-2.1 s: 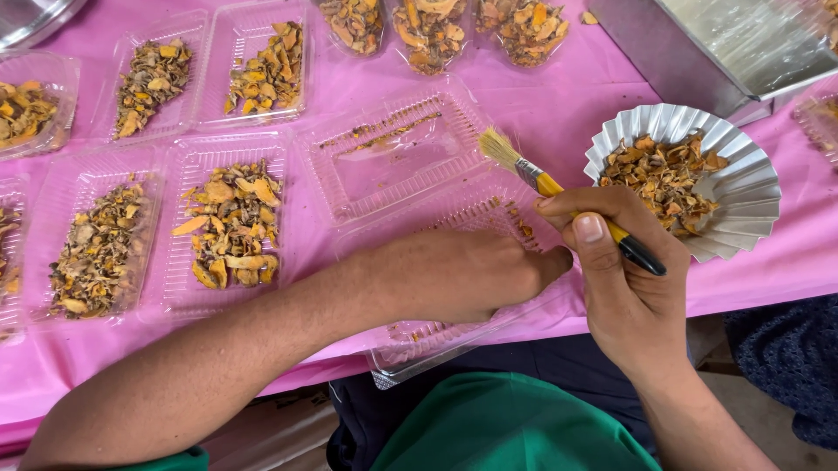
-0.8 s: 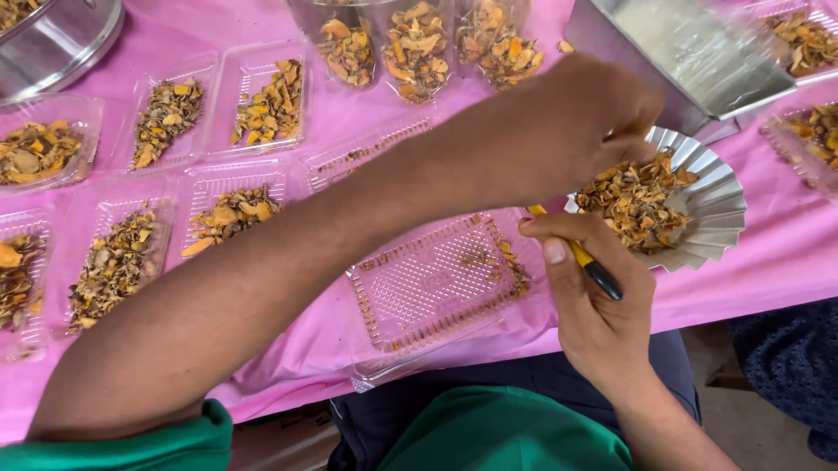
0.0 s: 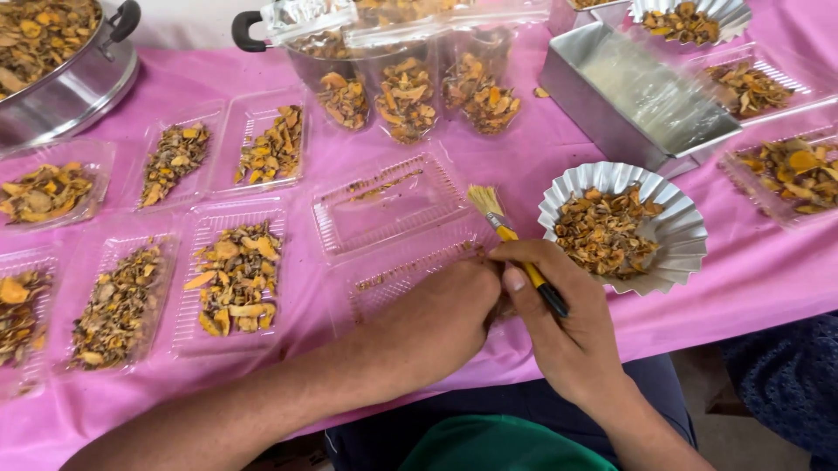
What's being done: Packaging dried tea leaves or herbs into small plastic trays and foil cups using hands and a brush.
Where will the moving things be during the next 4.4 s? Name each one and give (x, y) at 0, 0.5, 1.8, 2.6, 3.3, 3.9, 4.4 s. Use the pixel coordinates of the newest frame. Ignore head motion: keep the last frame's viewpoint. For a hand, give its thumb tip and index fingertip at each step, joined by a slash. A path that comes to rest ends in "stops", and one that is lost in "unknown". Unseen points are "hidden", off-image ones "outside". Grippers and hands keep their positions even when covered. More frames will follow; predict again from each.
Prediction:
yellow-handled brush: (516, 249) (520, 244) (526, 269) (482, 314) stops
clear zip pouch: hidden hidden hidden hidden (656, 67) (550, 127) (516, 115)
clear clamshell tray with crumbs: (403, 242) (403, 242) (395, 260) (415, 258) stops
left hand: (489, 304)/(500, 322) (473, 300)/(479, 319) (415, 218)/(386, 233) (459, 207)/(440, 215) (424, 177)/(427, 168) (460, 170)/(504, 148) (468, 138)/(456, 163)
right hand: (513, 272)/(491, 259) (513, 270)/(494, 258) (522, 296)/(499, 279) (542, 275)/(550, 226) (708, 46)/(712, 50) (621, 88)/(617, 96) (588, 144)/(575, 123)

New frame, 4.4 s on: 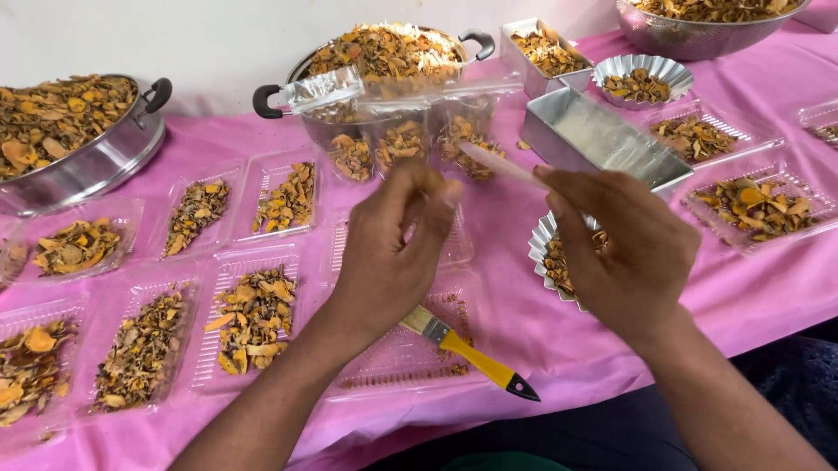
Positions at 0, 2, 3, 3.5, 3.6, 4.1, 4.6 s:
clear zip pouch: (495, 177) (671, 456) (672, 463) outside (662, 468) (568, 387) (639, 334)
left hand: (458, 198)/(450, 216) outside/(621, 463) outside outside outside (666, 430)/(648, 334) (666, 383)/(621, 327)
right hand: (552, 197)/(541, 182) (763, 414)/(709, 405) (710, 456)/(677, 445) outside/(679, 459) (690, 470)/outside (666, 422)/(615, 406) (678, 351)/(660, 328)

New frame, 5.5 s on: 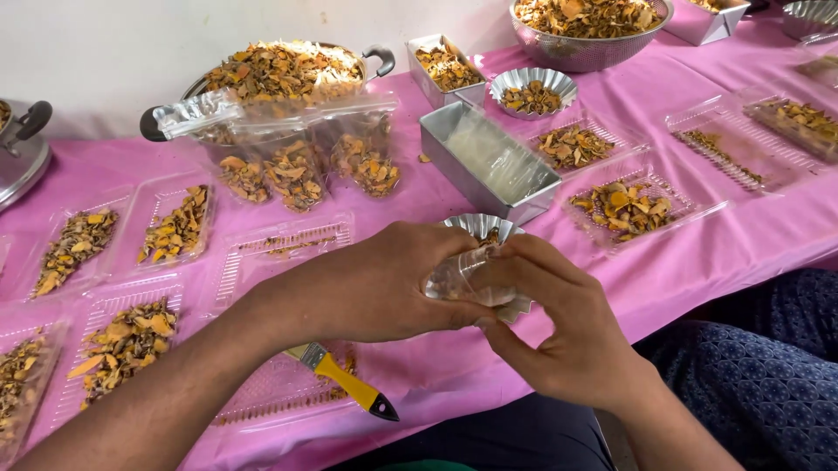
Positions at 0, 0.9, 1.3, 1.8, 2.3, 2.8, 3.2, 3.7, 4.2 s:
clear zip pouch: (465, 277) (476, 281) (424, 248) (422, 252) (434, 251) (452, 245) (452, 248) (457, 241) (452, 237)
bunch of dried herb pieces: (464, 277) (464, 277) (464, 277) (464, 277) (479, 264) (487, 223) (486, 221) (488, 222) (478, 222)
left hand: (496, 319)/(489, 286) (495, 319)/(498, 260) (432, 277)/(426, 224) (429, 284)/(420, 236) (443, 284)/(418, 255) (473, 280)/(465, 241) (469, 277)/(456, 240) (478, 267)/(441, 243) (487, 272)/(472, 235)
right hand: (487, 316)/(473, 284) (505, 321)/(484, 287) (491, 290)/(464, 247) (475, 286)/(457, 263) (486, 269)/(490, 267) (482, 239)/(480, 239) (475, 238)/(463, 229) (491, 232)/(471, 225) (478, 240)/(459, 238)

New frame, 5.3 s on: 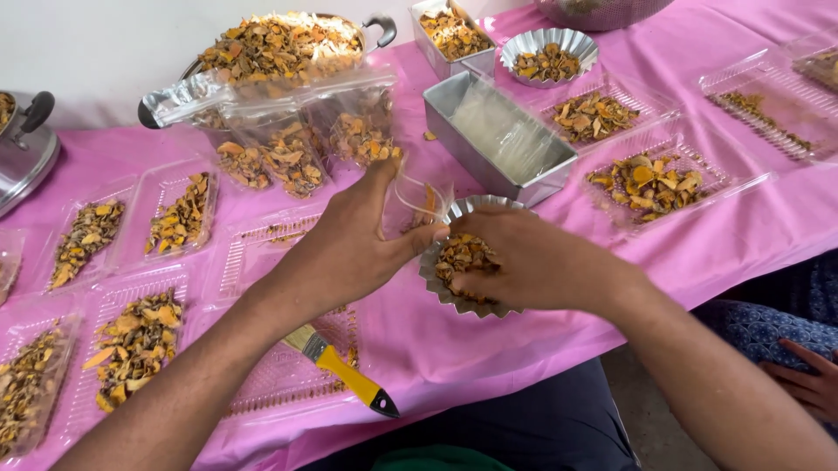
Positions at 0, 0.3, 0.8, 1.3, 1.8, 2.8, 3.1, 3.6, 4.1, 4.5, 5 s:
clear zip pouch: (416, 209) (416, 217) (432, 221) (433, 227) (421, 222) (427, 231) (432, 231) (431, 227) stops
bunch of dried herb pieces: (465, 259) (459, 262) (489, 220) (457, 220) (476, 259) (475, 265) (488, 227) (449, 219) (442, 222) stops
left hand: (445, 230)/(400, 155) (446, 245)/(405, 168) (452, 256)/(428, 217) (457, 260)/(439, 218) (445, 262)/(421, 188) (444, 268)/(430, 222) (449, 266)/(427, 229) (453, 259)/(432, 225) (456, 252)/(426, 227) (459, 259)/(428, 221) (456, 257)/(427, 204)
right hand: (460, 277)/(449, 242) (466, 268)/(473, 264) (487, 231)/(476, 212) (469, 216)/(433, 200) (485, 261)/(463, 218) (480, 256)/(500, 262) (492, 235)/(481, 220) (450, 221)/(446, 211) (429, 184)/(421, 202) (448, 177)/(429, 177) (473, 216)/(473, 216)

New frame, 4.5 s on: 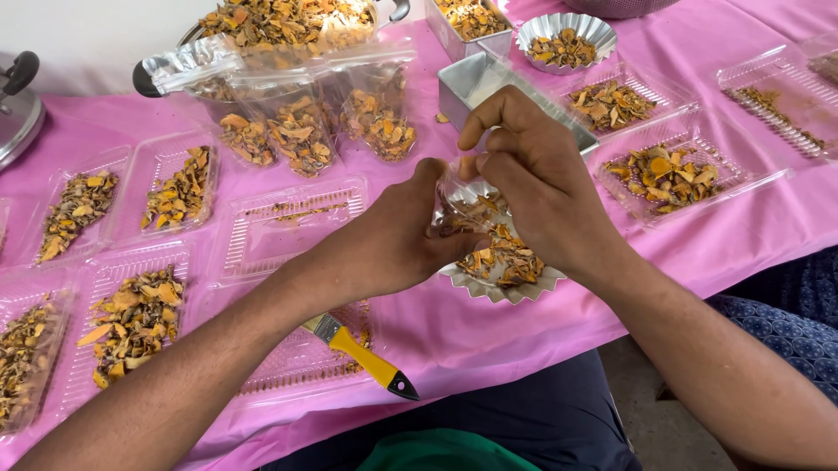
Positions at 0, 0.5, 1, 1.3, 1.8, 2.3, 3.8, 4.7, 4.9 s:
yellow-handled brush: (352, 347) (352, 347) (352, 347) (352, 347) (352, 347) (352, 347) (352, 347) (352, 347) (341, 334)
clear zip pouch: (463, 205) (459, 203) (463, 205) (461, 204) (441, 198) (440, 195) (437, 204) (439, 173) (442, 179)
bunch of dried herb pieces: (474, 209) (477, 204) (480, 202) (469, 202) (446, 195) (445, 197) (433, 212) (438, 179) (440, 191)
left hand: (486, 243)/(452, 203) (484, 240)/(451, 186) (492, 244)/(466, 192) (487, 239)/(459, 195) (462, 233)/(423, 150) (457, 234)/(431, 161) (463, 240)/(436, 198) (458, 217)/(430, 144) (458, 235)/(431, 182)
right hand: (485, 156)/(466, 154) (506, 198)/(506, 198) (500, 187)/(493, 183) (512, 215)/(465, 212) (461, 266)/(489, 240) (464, 260)/(488, 268) (453, 194)/(447, 183) (413, 387)/(373, 353) (398, 372)/(375, 351)

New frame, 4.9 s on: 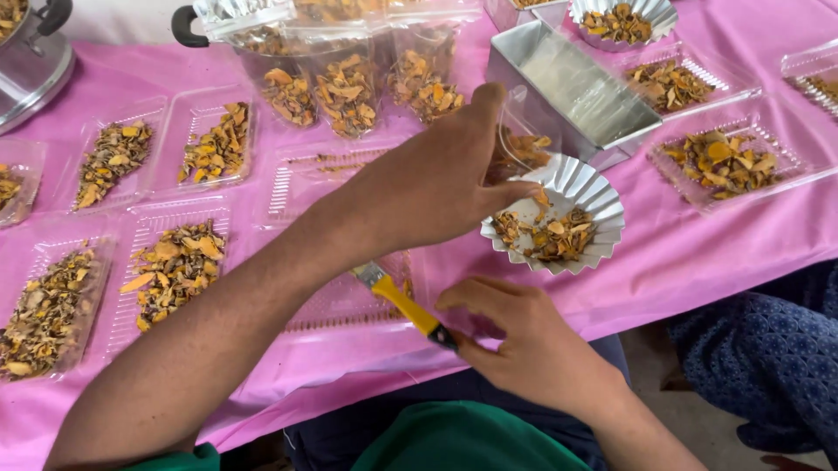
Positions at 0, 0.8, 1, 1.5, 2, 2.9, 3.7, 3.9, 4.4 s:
clear zip pouch: (524, 141) (503, 165) (508, 160) (511, 142) (494, 179) (545, 142) (514, 161) (504, 166) (502, 167)
bunch of dried herb pieces: (524, 152) (506, 175) (509, 169) (497, 163) (481, 190) (520, 166) hidden hidden hidden
left hand: (536, 200)/(510, 144) (509, 213)/(492, 168) (519, 206)/(498, 146) (544, 173)/(512, 139) (498, 101)/(464, 134) (568, 222)/(519, 98) (517, 208)/(498, 161) (517, 212)/(500, 141) (513, 204)/(501, 141)
right hand: (454, 336)/(434, 314) (591, 240)/(592, 209) (557, 249)/(538, 211) (530, 191)/(498, 169) (553, 188)/(534, 135) (538, 158)/(513, 141) (559, 271)/(534, 209) (559, 271)/(534, 230) (556, 250)/(544, 243)

